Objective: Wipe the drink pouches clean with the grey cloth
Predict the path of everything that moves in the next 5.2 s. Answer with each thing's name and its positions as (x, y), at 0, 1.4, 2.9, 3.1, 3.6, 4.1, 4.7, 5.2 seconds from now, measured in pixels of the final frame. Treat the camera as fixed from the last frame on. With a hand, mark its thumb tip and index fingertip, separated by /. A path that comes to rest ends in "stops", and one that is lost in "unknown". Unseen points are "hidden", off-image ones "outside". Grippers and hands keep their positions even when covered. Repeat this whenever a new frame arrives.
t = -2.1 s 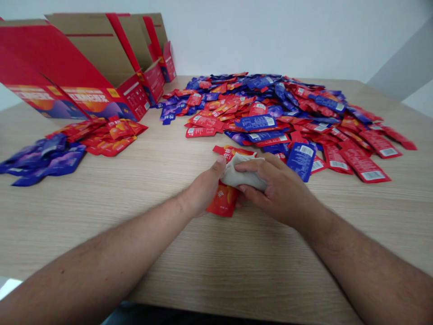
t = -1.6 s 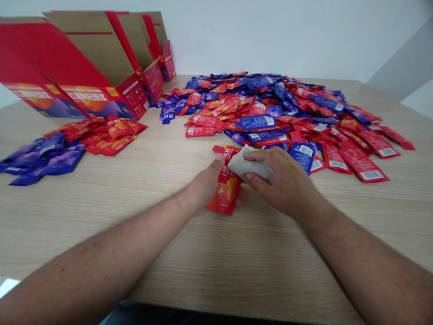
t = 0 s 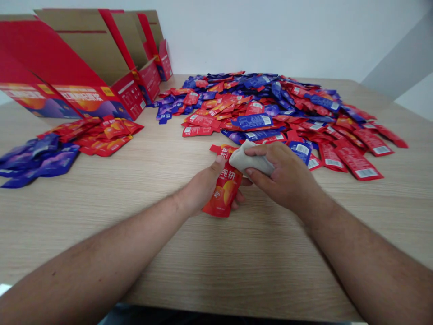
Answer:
grey cloth: (248, 161) (231, 181) (233, 182) (223, 196) (235, 172) stops
red drink pouch: (225, 187) (219, 193) (217, 183) (223, 173) (221, 192) (219, 195) stops
left hand: (222, 151)/(246, 182) (219, 151)/(245, 160) (215, 149)/(240, 157) (214, 146)/(243, 157) (218, 149)/(249, 159) (220, 150)/(250, 160) (219, 150)/(248, 161) (219, 148)/(249, 163)
right hand: (249, 171)/(243, 155) (234, 195)/(221, 182) (236, 195)/(223, 181) (230, 203)/(215, 193) (237, 185)/(227, 170) stops

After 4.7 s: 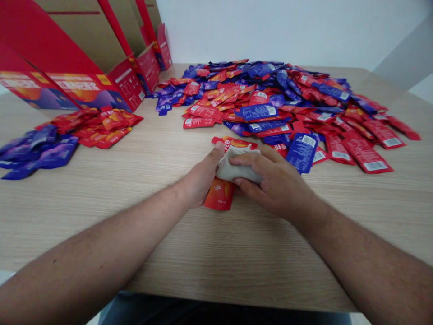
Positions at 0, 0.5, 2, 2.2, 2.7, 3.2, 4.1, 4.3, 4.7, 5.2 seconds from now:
grey cloth: (235, 167) (236, 166) (238, 171) (242, 162) (246, 158) (246, 158) (245, 156) (244, 161) (242, 164) (240, 163)
red drink pouch: (221, 189) (222, 188) (220, 185) (223, 185) (229, 187) (238, 187) (235, 190) (233, 191) (220, 182) (223, 179)
left hand: (221, 141)/(250, 153) (220, 139)/(251, 155) (227, 153)/(230, 159) (232, 155)/(232, 164) (236, 168)/(236, 168) (244, 168)/(242, 163) (238, 176)/(245, 170) (240, 174)/(246, 168) (228, 156)/(231, 154) (220, 148)/(238, 152)
right hand: (238, 177)/(229, 160) (239, 176)/(229, 159) (243, 180)/(231, 166) (246, 175)/(236, 159) (249, 167)/(241, 152) (249, 166)/(243, 151) (248, 168)/(238, 154) (247, 170)/(237, 155) (246, 178)/(235, 164) (242, 174)/(235, 159)

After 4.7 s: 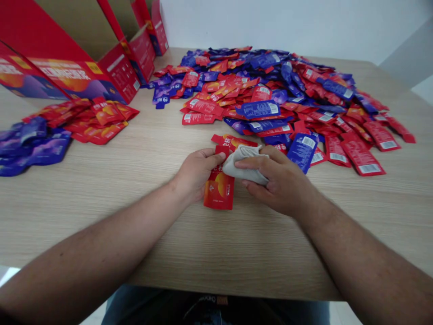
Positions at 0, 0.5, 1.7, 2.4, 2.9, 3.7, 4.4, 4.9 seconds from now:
grey cloth: (242, 166) (240, 164) (225, 191) (256, 154) (235, 172) (227, 185) (236, 170) (248, 156)
red drink pouch: (220, 182) (223, 179) (215, 168) (213, 180) (221, 189) (221, 167) (220, 189) (224, 182)
left hand: (228, 156)/(231, 155) (220, 148)/(238, 153) (206, 142)/(222, 146) (216, 147)/(226, 155) (226, 147)/(226, 157) (218, 142)/(247, 156) (218, 139)/(249, 160) (221, 141)/(248, 166)
right hand: (245, 179)/(236, 165) (241, 174)/(235, 159) (234, 201)/(219, 194) (254, 162)/(253, 144) (240, 183)/(231, 169) (234, 193)/(221, 184) (241, 178)/(232, 165) (247, 169)/(241, 152)

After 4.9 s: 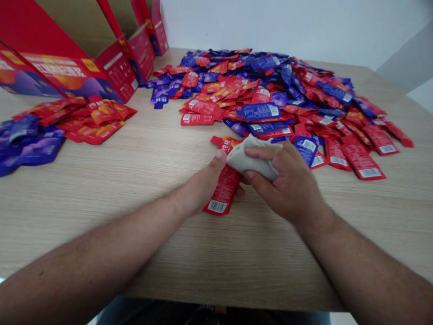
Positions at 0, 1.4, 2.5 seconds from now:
grey cloth: (249, 159) (223, 208) (231, 178)
red drink pouch: (225, 185) (218, 173) (220, 186)
left hand: (222, 143)/(249, 169) (215, 143)/(235, 152) (224, 152)/(240, 156)
right hand: (248, 172)/(242, 155) (235, 215)/(217, 214) (239, 188)/(226, 177)

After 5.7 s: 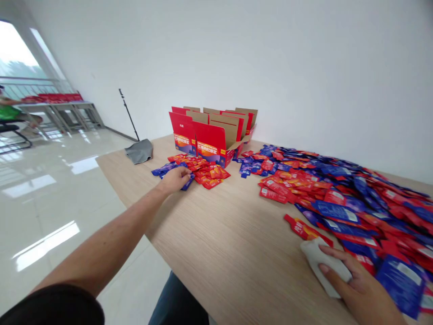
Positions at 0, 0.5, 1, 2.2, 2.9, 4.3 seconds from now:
grey cloth: (324, 265) (334, 251) (346, 246) (346, 248) (347, 246) (327, 256)
red drink pouch: (306, 232) (306, 232) (304, 229) (320, 250) (295, 258) (307, 262)
left hand: (189, 176)/(191, 175) (248, 221)/(250, 218) (288, 212)/(278, 203) (328, 246)/(317, 234) (309, 240)/(309, 235) (306, 229)/(326, 246)
right hand: (319, 262)/(317, 249) (334, 253)/(328, 236) (346, 246)/(341, 231) (343, 245)/(341, 235) (346, 243)/(343, 231) (322, 259)/(317, 242)

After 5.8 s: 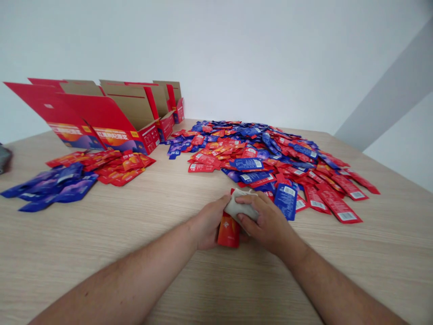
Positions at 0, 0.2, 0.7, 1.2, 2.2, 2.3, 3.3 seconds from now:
grey cloth: (239, 207) (234, 216) (229, 224) (234, 212) (230, 221) (235, 208) (236, 208)
left hand: (229, 195)/(246, 205) (228, 195)/(242, 203) (226, 193)/(243, 198) (227, 193)/(242, 200) (224, 189)/(246, 200) (224, 189)/(244, 198) (226, 188)/(238, 199)
right hand: (239, 216)/(232, 201) (237, 227)/(226, 214) (236, 232)/(223, 219) (237, 226)/(226, 212) (237, 231)/(224, 219) (238, 223)/(228, 210) (238, 219)/(229, 204)

